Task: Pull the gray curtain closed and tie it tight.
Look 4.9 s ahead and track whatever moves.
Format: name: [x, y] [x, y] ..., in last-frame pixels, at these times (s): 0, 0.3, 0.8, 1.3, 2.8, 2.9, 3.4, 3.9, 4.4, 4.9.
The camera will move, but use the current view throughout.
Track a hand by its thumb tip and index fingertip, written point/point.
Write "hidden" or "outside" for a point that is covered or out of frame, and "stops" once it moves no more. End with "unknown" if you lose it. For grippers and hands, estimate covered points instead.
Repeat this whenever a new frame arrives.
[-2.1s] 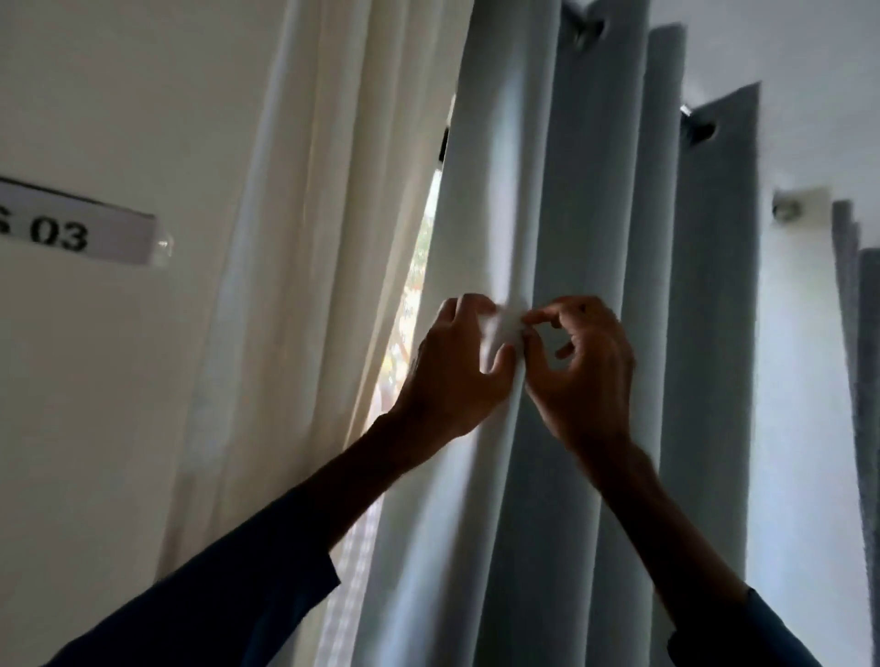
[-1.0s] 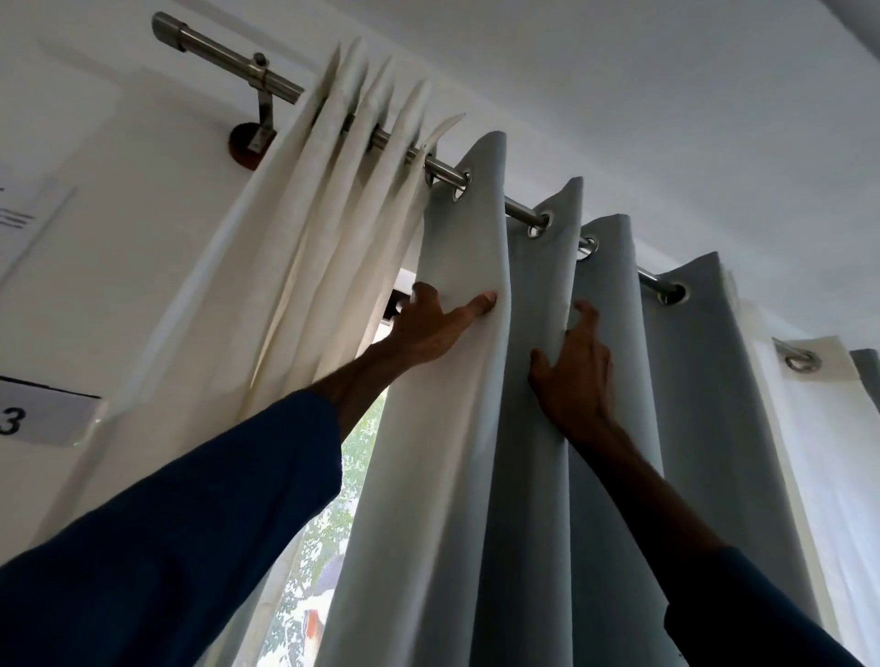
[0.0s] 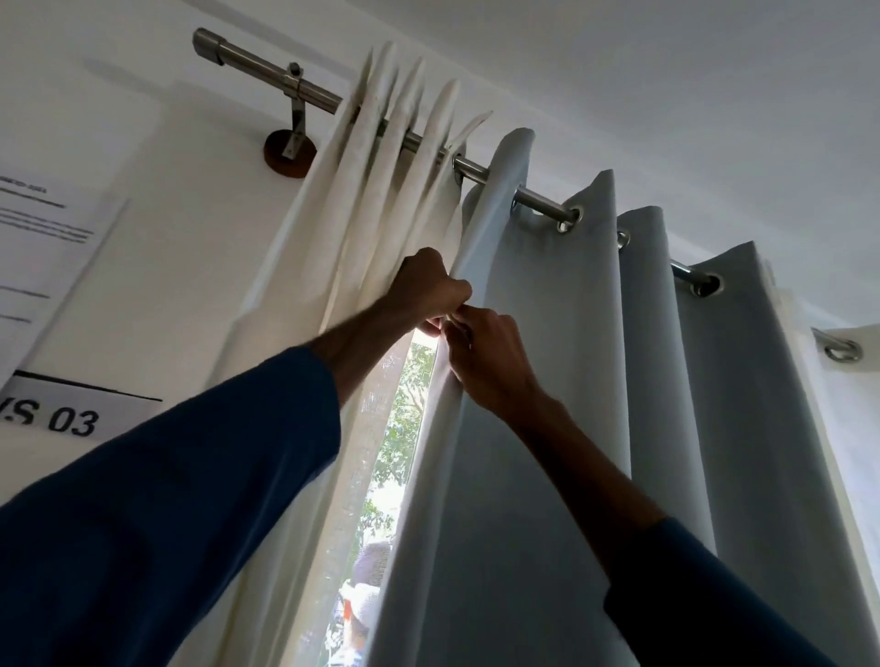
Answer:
gray curtain: [564, 426] [563, 438] [560, 437] [560, 449] [602, 492] [605, 495] [602, 495] [605, 498] [607, 514] [609, 507]
left hand: [457, 297]/[446, 303] [462, 304]/[444, 283] [451, 313]/[457, 239] [444, 359]/[462, 358] [509, 390]/[481, 336] [511, 391]/[480, 339] [476, 422]/[453, 331] [470, 408]/[466, 413] [487, 400]/[469, 445] [478, 426]/[456, 447]
right hand: [455, 325]/[438, 329] [582, 323]/[610, 310] [525, 330]/[531, 356] [488, 335]/[491, 356] [497, 460]/[485, 436] [497, 459]/[485, 442] [494, 450]/[487, 438] [490, 458]/[483, 436] [476, 474]/[476, 456] [508, 500]/[504, 486]

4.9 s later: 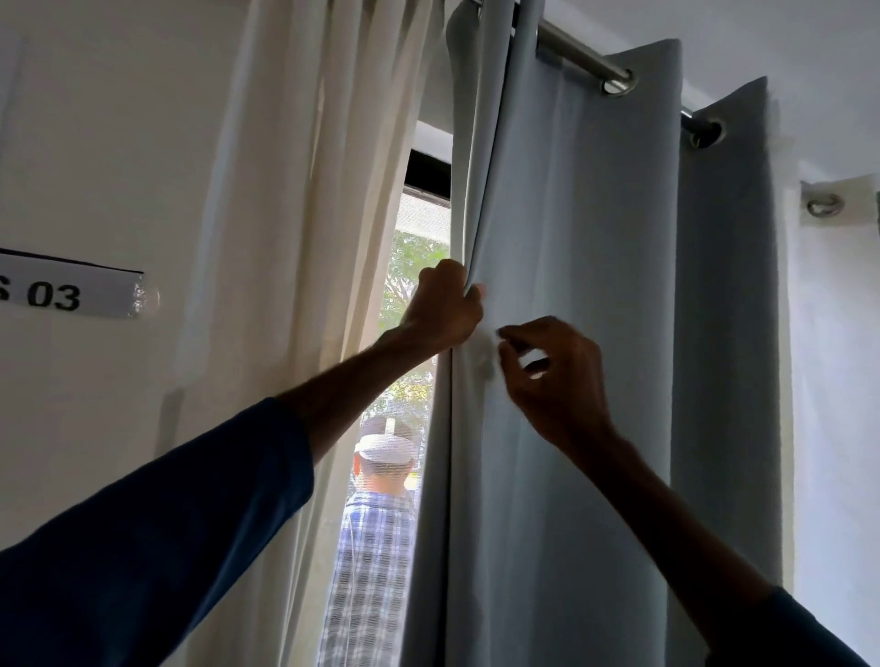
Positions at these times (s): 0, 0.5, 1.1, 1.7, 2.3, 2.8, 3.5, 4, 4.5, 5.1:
gray curtain: [598, 344] [594, 348] [582, 325] [574, 336] [601, 356] [614, 376] [582, 372] [558, 334] [523, 308] [536, 332]
left hand: [476, 281]/[455, 302] [468, 287]/[456, 299] [465, 283]/[451, 305] [471, 283]/[456, 283] [484, 275]/[489, 268] [506, 290]/[491, 249] [499, 296]/[517, 282] [500, 303]/[512, 294] [486, 296]/[496, 288] [517, 340]/[512, 312]
right hand: [506, 344]/[503, 332] [610, 333]/[661, 312] [590, 310]/[581, 320] [493, 290]/[490, 315] [505, 324]/[492, 320] [517, 362]/[502, 351] [622, 335]/[702, 344] [619, 331]/[616, 348] [506, 308]/[512, 319] [525, 359]/[521, 367]

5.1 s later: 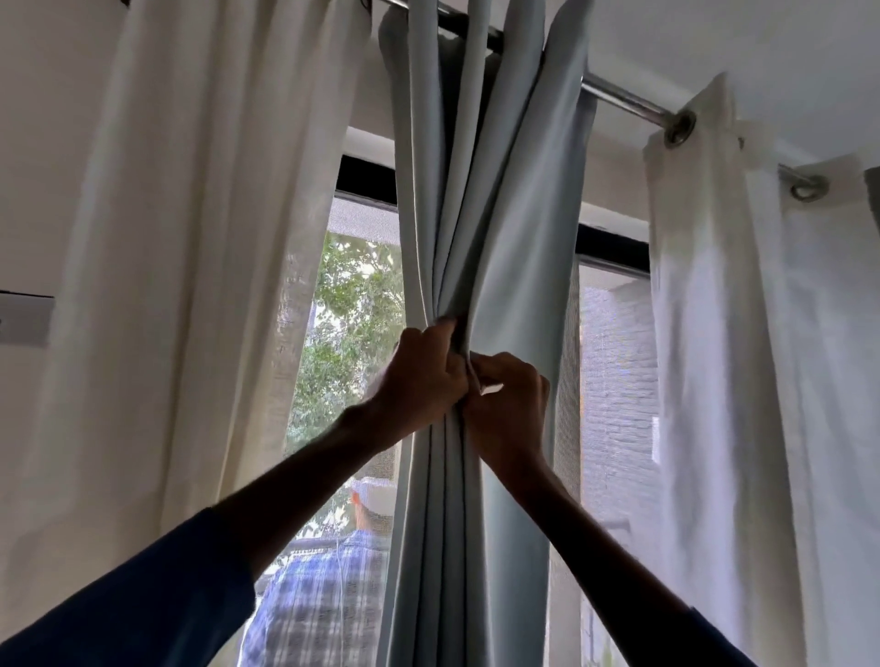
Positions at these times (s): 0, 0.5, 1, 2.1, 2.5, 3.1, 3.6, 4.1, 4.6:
gray curtain: [474, 337] [475, 358] [481, 395] [446, 523] outside outside outside outside outside
left hand: [453, 347]/[455, 317] [459, 323]/[449, 367] [457, 354]/[452, 288] [461, 417]/[431, 394] [456, 627]/[417, 653] outside outside outside outside
right hand: [461, 365]/[461, 375] [460, 395]/[453, 402] [453, 415]/[456, 411] [476, 418]/[450, 428] [472, 623]/[462, 630] outside outside outside outside

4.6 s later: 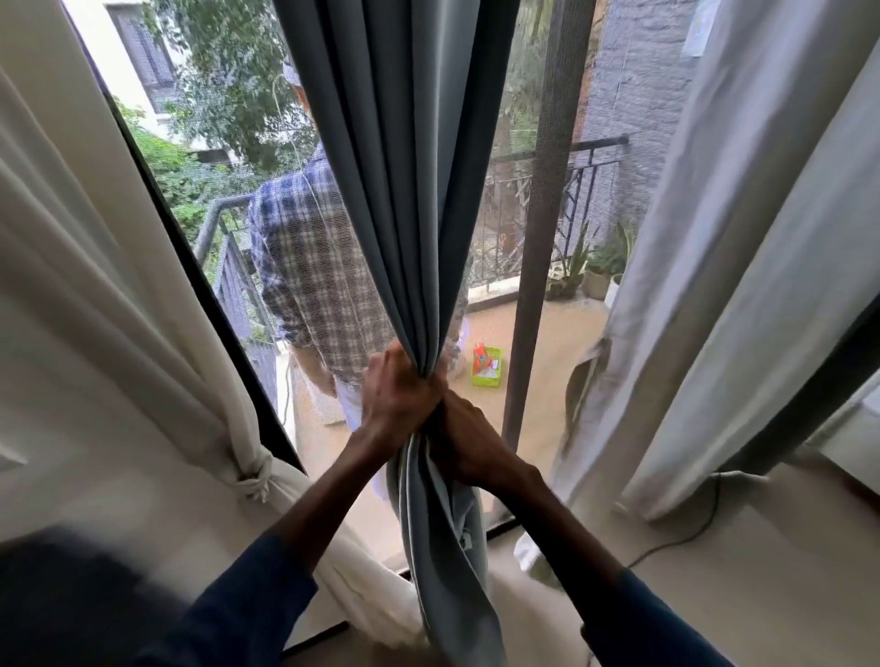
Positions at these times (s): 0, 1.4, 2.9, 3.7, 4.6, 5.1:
gray curtain: [419, 296] [414, 332] [379, 332] [374, 349] [414, 352] [413, 359]
gray fabric tieback strap: hidden [445, 458] [383, 600] [408, 454] [409, 445] [392, 462]
left hand: [448, 350]/[423, 371] [415, 375]/[410, 386] [375, 391]/[372, 390] [381, 410]/[372, 414] [382, 467]/[365, 489] [372, 470]/[381, 458]
right hand: [438, 436]/[423, 396] [443, 471]/[437, 468] [407, 543]/[412, 570] [402, 431]/[381, 434] [417, 450]/[419, 420] [409, 443]/[413, 421]

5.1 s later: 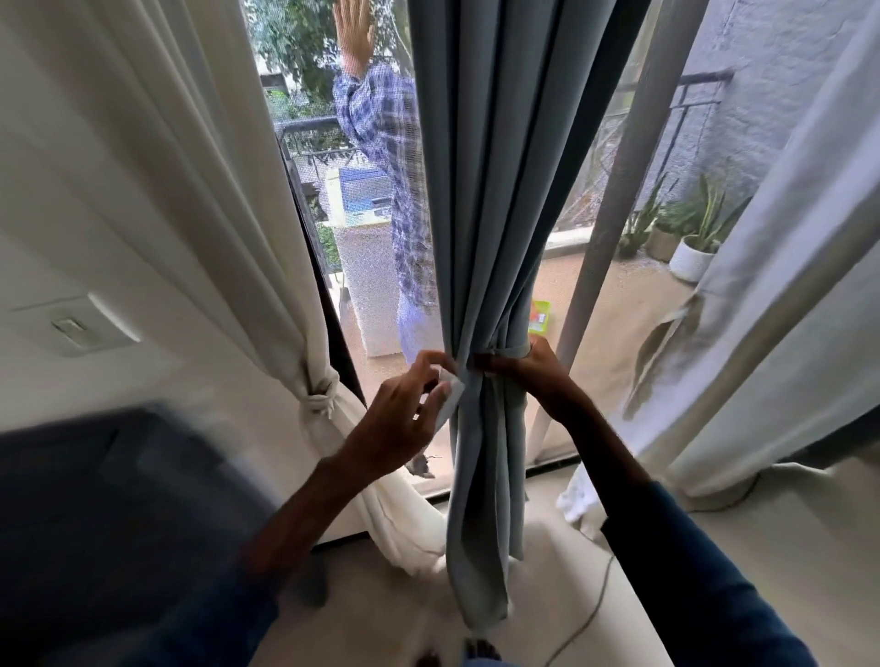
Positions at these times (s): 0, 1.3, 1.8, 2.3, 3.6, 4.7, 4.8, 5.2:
gray curtain: [491, 282] [484, 266] [469, 271] [459, 279] [447, 280] [466, 278] [466, 278] [480, 262]
gray fabric tieback strap: [461, 378] [505, 345] [507, 374] [474, 375] [474, 368] [496, 370] [495, 372] [493, 355]
left hand: [445, 381]/[455, 371] [501, 360]/[502, 325] [507, 379]/[520, 358] [485, 387]/[480, 370] [477, 367]/[470, 356] [497, 371]/[474, 377] [497, 374]/[474, 381] [485, 359]/[481, 332]

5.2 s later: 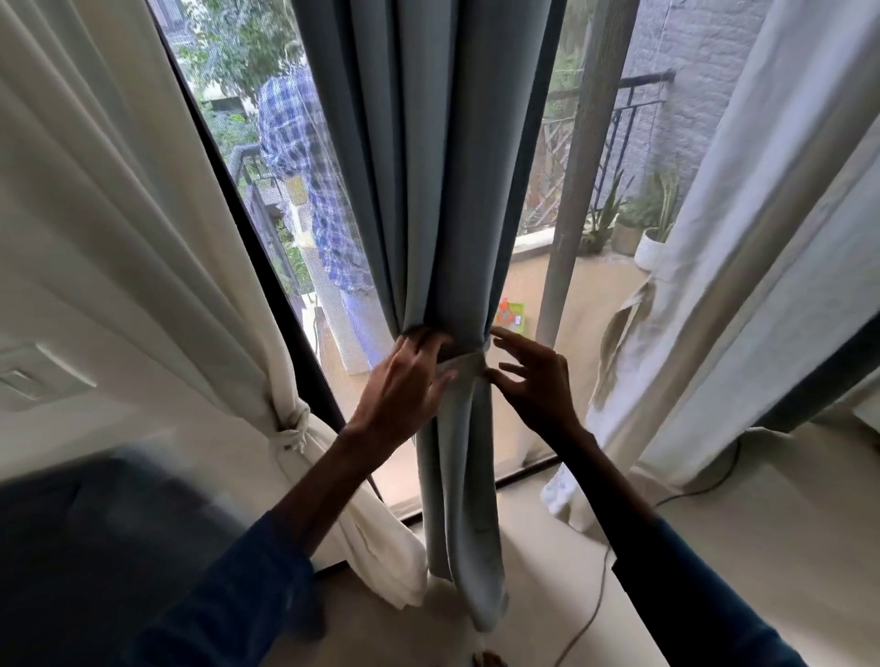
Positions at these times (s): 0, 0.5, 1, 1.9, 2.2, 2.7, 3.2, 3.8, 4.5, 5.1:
gray curtain: [443, 275] [458, 275] [456, 265] [453, 279] [441, 293] [440, 302] [465, 302] [459, 302] [450, 301] [446, 302]
gray fabric tieback strap: [465, 366] hidden hidden [490, 345] [475, 388] [471, 398] [433, 398] [482, 403] [468, 398] [461, 385]
left hand: [456, 370]/[450, 344] [458, 359]/[458, 343] [498, 340]/[467, 328] [466, 344]/[444, 363] [469, 365]/[451, 357] [460, 379]/[421, 372] [420, 422]/[427, 386] [487, 424]/[470, 415] [487, 416]/[477, 395] [457, 385]/[454, 381]
right hand: [483, 371]/[494, 328] [514, 355]/[529, 324] [469, 356]/[465, 358] [503, 334]/[504, 324] [469, 336]/[453, 342] [498, 324]/[444, 352] [463, 373]/[462, 355] [461, 374]/[464, 356] [459, 373]/[460, 357] [462, 376]/[463, 380]

